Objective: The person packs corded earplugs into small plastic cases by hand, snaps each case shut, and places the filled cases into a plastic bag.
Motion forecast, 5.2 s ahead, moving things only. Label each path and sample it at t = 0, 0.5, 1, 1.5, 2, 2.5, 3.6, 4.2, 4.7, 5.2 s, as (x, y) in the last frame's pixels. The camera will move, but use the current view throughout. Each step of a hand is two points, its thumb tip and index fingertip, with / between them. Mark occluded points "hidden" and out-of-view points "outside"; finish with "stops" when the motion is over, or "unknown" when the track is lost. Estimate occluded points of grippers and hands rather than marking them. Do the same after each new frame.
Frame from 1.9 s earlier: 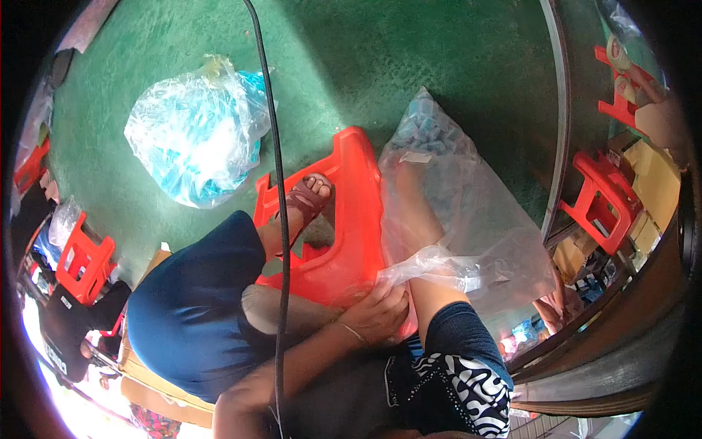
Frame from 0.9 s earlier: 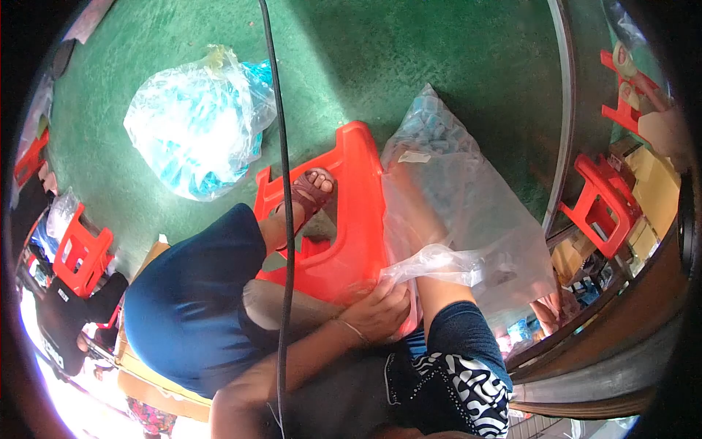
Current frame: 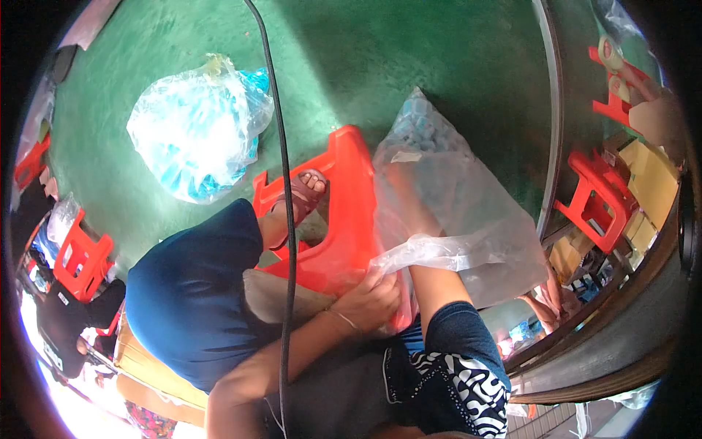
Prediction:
large clear plastic bag of filled cases: (452, 209) (452, 206) (466, 232) (457, 287) (469, 317) outside stops
grey and teal earplug: hidden hidden hidden (439, 277) (442, 369) hidden (531, 408) stops
left hand: (393, 309)/(391, 291) (391, 309)/(394, 290) (389, 304)/(387, 291) (376, 309)/(394, 285) (377, 321)/(390, 295) (498, 419)/(514, 423) (526, 405)/(549, 403) (525, 405)/(548, 403) stops
right hand: (370, 175)/(372, 168) (362, 172)/(365, 165) (390, 192)/(394, 183) (436, 281)/(436, 275) (444, 370)/(451, 366) (527, 420)/(530, 420) (544, 407)/(548, 405) (543, 402)/(545, 402) stops

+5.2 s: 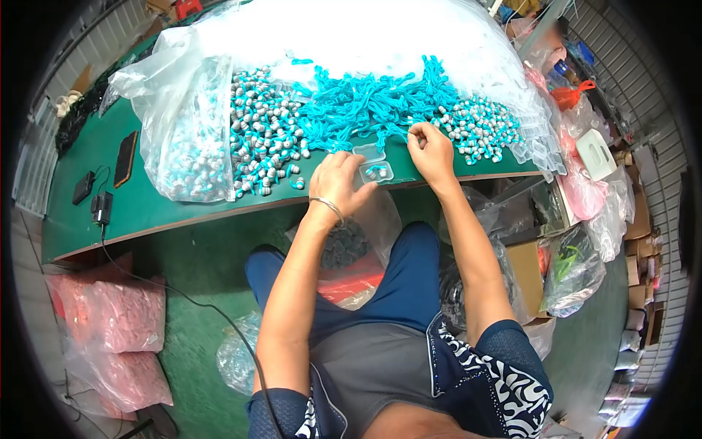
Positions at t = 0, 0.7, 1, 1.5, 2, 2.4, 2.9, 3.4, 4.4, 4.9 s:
bundled teal cord: hidden (398, 136) (375, 167) (372, 166) (373, 169) (375, 169) (379, 169) (375, 170) hidden hidden
right hand: (411, 137)/(412, 134) (407, 140)/(406, 133) (390, 165)/(390, 160) (386, 162)/(385, 158) (388, 171)/(384, 162) (390, 174)/(385, 166) (393, 163)/(386, 153) (385, 157)/(385, 146) (385, 180)/(384, 162) (382, 182)/(383, 160)

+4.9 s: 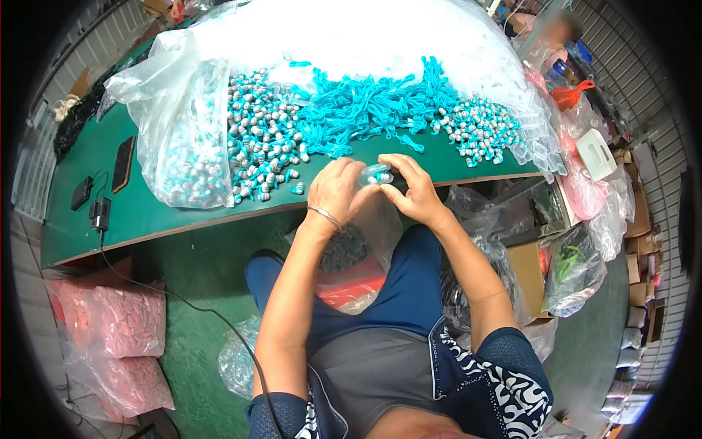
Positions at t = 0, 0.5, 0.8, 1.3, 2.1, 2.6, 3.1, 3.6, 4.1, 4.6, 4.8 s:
small clear plastic case: (376, 175) (375, 175) (377, 176) (376, 177) (372, 178) (345, 249) hidden hidden hidden hidden hidden
left hand: (376, 186)/(362, 166) (379, 191)/(363, 167) (378, 193)/(364, 167) (378, 192)/(364, 168) (366, 181)/(360, 177) (363, 172)/(360, 172) (348, 172)/(347, 164) (341, 165)/(342, 160) (344, 166)/(344, 165) (337, 171)/(343, 165) (315, 177)/(315, 161)
right hand: (383, 186)/(383, 164) (388, 187)/(387, 179) (387, 184)/(388, 181) (384, 189)/(387, 185) (374, 186)/(373, 172) (355, 251)/(354, 239) (364, 257)/(360, 250) (345, 79)/(346, 71) (362, 50)/(363, 46) (392, 148)/(390, 136) (387, 159)/(389, 145)

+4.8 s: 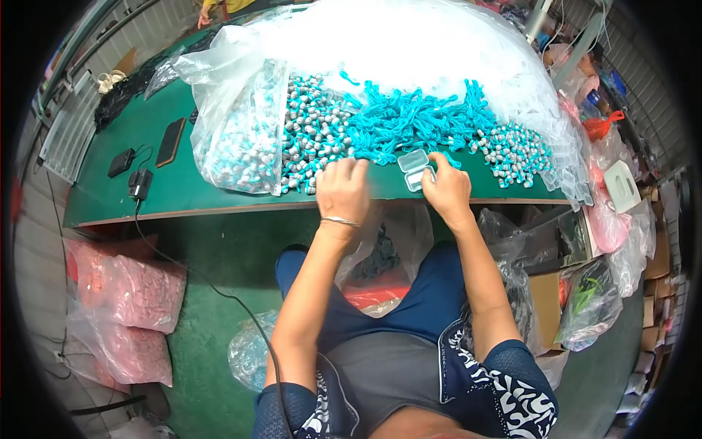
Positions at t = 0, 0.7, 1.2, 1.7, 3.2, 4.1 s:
bundled teal cord: (451, 161) (451, 161) (451, 161) (451, 161) (433, 171) (418, 179)
grey and teal earplug: hidden hidden hidden (385, 187) (413, 185) hidden
grey and teal earplug: hidden hidden hidden (474, 152) (422, 185) (423, 187)
left hand: (361, 178)/(363, 163) (381, 193)/(386, 186) (383, 190)/(385, 182) (387, 188)/(383, 181) (413, 197)/(410, 172) (414, 197)/(411, 176)
right hand: (427, 171)/(430, 158) (464, 167)/(465, 161) (476, 154)/(478, 150) (474, 154)/(475, 150) (441, 176)/(440, 167) (432, 168)/(426, 162)

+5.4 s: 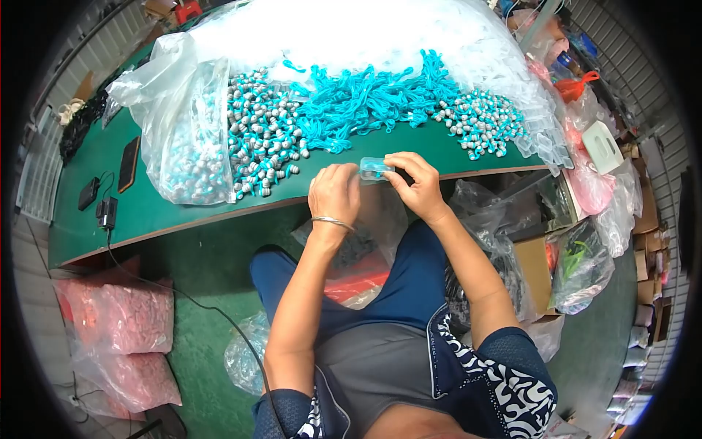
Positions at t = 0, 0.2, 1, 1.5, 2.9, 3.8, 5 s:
left hand: (357, 178)/(355, 170) (357, 175)/(354, 169) (364, 174)/(356, 169) (363, 173)/(358, 166) (361, 201)/(366, 178) (362, 183)/(363, 155) (372, 250)/(368, 244)

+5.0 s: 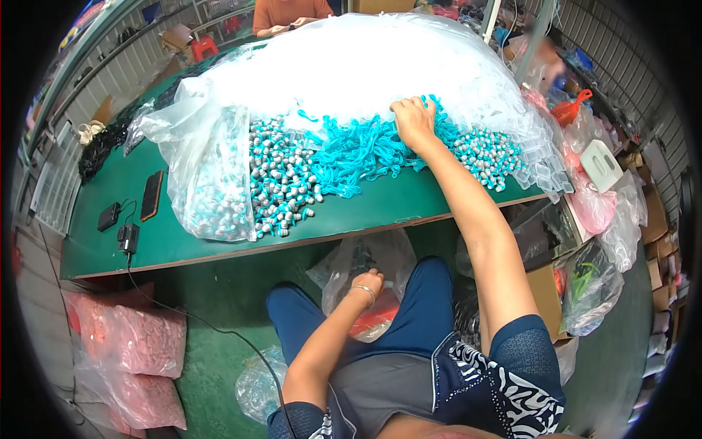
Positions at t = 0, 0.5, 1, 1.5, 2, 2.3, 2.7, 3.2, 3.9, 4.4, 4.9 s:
small clear plastic case: hidden hidden (410, 130) (390, 203) stops
grey and teal earplug: hidden hidden hidden hidden hidden (370, 208) (383, 208) (383, 212) (383, 214) hidden hidden
grey and teal earplug: hidden hidden hidden hidden hidden (403, 203) (393, 209) (392, 212) stops
left hand: (383, 287)/(379, 281) (385, 286)/(389, 280) (322, 211)/(321, 198) (320, 204)/(321, 193) (324, 203)/(324, 196) (363, 208)/(361, 202) (381, 214)/(377, 207) (386, 222)/(379, 198) stops
right hand: (400, 118)/(392, 107) (396, 121)/(388, 108) (417, 115)/(410, 107) (409, 179)/(407, 175) (450, 163)/(450, 157) (405, 206)/(406, 200) (394, 212)/(395, 207) (397, 176)/(400, 167) (407, 201)/(406, 195) (404, 206)/(399, 200) (401, 190)/(394, 185)

